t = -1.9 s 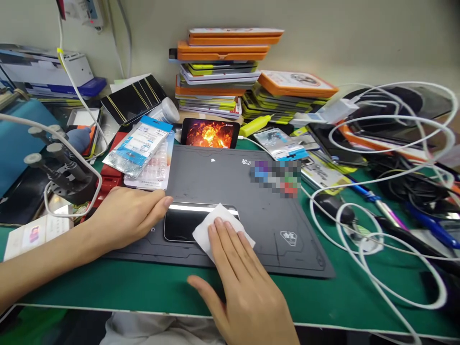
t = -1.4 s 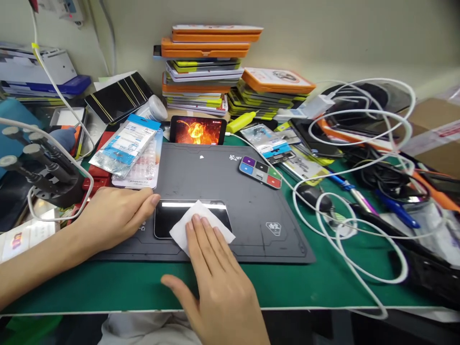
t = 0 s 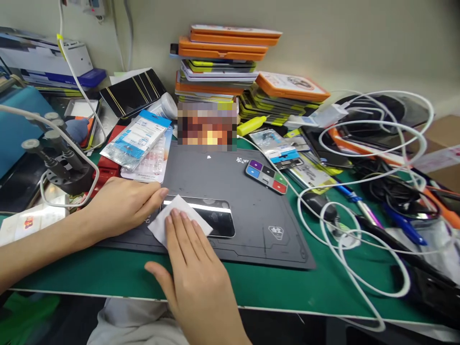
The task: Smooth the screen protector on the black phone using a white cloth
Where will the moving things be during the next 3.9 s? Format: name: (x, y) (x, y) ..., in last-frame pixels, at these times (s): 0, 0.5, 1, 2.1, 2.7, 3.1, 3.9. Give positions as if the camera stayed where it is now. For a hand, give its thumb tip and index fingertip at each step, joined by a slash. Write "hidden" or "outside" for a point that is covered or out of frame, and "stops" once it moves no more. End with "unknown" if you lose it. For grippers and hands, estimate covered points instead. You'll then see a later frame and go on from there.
white cloth: (178, 220) (202, 223) (220, 226) (207, 210) (190, 201) (175, 203) (208, 228)
right hand: (144, 259)/(165, 217) (171, 255)/(190, 216) (190, 257)/(209, 217) (171, 245)/(197, 204) (153, 232)/(181, 196) (129, 245)/(159, 200) (181, 261)/(196, 223)

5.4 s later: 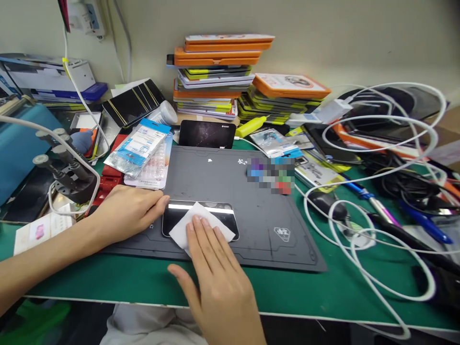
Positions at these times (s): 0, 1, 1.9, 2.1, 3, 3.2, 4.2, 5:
white cloth: (199, 228) (214, 213) (187, 205) (216, 211) (213, 233) (204, 209) (181, 217) (172, 233)
right hand: (171, 264)/(189, 227) (191, 233)/(205, 204) (155, 233)/(173, 200) (191, 232)/(206, 202) (180, 268)/(201, 228) (174, 236)/(194, 204) (142, 253)/(170, 213) (138, 273)/(158, 231)

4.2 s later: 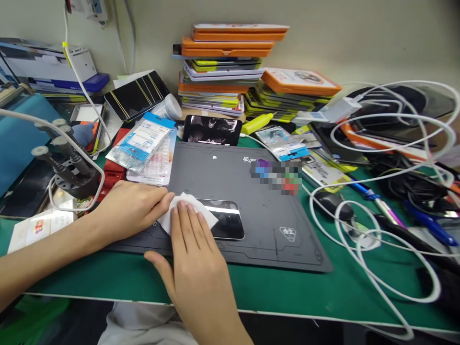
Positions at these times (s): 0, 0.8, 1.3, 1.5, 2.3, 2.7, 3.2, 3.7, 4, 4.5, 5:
white cloth: (186, 215) (177, 230) (199, 226) (207, 212) (233, 234) (233, 215) (231, 208) (223, 214) (187, 208) (214, 225) (191, 217)
left hand: (169, 196)/(151, 210) (169, 194)/(151, 209) (169, 195)/(151, 209) (169, 194)/(151, 209) (169, 196)/(150, 210) (169, 195)/(150, 210) (170, 195)/(150, 210) (171, 195)/(151, 210) (167, 191)/(150, 208) (168, 193)/(152, 208) (175, 205)/(160, 208)
right hand: (146, 251)/(174, 210) (142, 271)/(162, 229) (166, 261)/(186, 223) (181, 242)/(197, 209) (203, 264)/(222, 229) (207, 240)/(222, 207) (206, 231)/(222, 201) (195, 246)/(214, 212) (146, 244)/(173, 204) (199, 252)/(203, 223) (180, 241)/(179, 216)

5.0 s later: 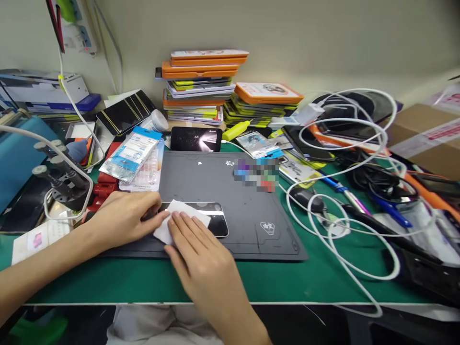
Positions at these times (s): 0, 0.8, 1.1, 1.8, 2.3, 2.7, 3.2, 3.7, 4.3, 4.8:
white cloth: (180, 220) (235, 232) (238, 228) (246, 234) (247, 239) (245, 238) (243, 235) (224, 230) (218, 231) (219, 234)
clear screen protector sheet: (194, 218) (192, 218) (192, 219) (194, 220) (195, 219) (195, 219) (167, 191) (148, 141) stops
left hand: (165, 211)/(152, 214) (165, 231)/(177, 212) (163, 230)/(176, 213) (162, 229)/(177, 214) (161, 227)/(178, 214) (161, 223)/(176, 210) (154, 192)/(166, 196) (130, 158)/(147, 160) (120, 152)/(144, 156) (121, 151)/(144, 155)
right hand: (170, 243)/(169, 220) (238, 222)/(235, 224) (245, 217)/(242, 219) (266, 220)/(266, 221) (263, 224)/(269, 236) (248, 222)/(244, 217) (245, 237)/(239, 231) (219, 257)/(217, 228) (206, 263)/(210, 228) (198, 271)/(210, 234)

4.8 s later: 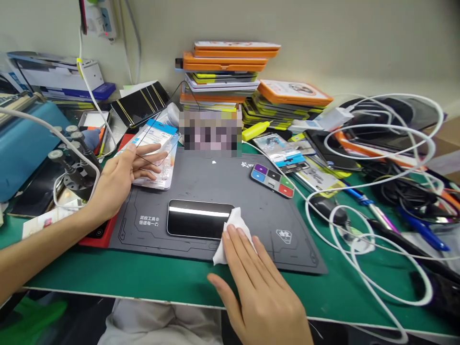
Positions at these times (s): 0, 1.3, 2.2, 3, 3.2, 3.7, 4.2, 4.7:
white cloth: (233, 236) (200, 210) (187, 225) (174, 215) (178, 221) (192, 211) (202, 208) (213, 207)
right hand: (208, 272)/(223, 235) (174, 237)/(192, 206) (151, 260)/(178, 219) (139, 253)/(166, 213) (149, 257)/(170, 217) (167, 243)/(184, 209) (175, 240)/(193, 207) (190, 237)/(205, 207)

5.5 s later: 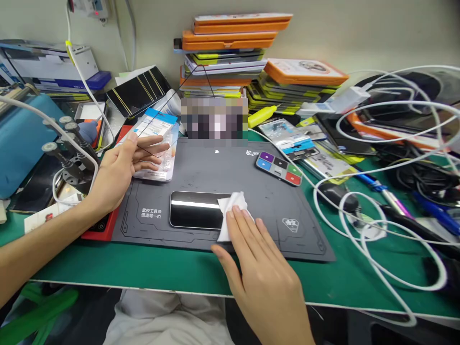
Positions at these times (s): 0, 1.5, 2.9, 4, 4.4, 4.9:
white cloth: (233, 216) (229, 220) (216, 200) (200, 198) (195, 211) (184, 214)
right hand: (211, 244)/(226, 212) (199, 255)/(221, 218) (188, 230)/(207, 199) (174, 229)/(192, 197) (165, 244)/(187, 211) (154, 252)/(176, 215)

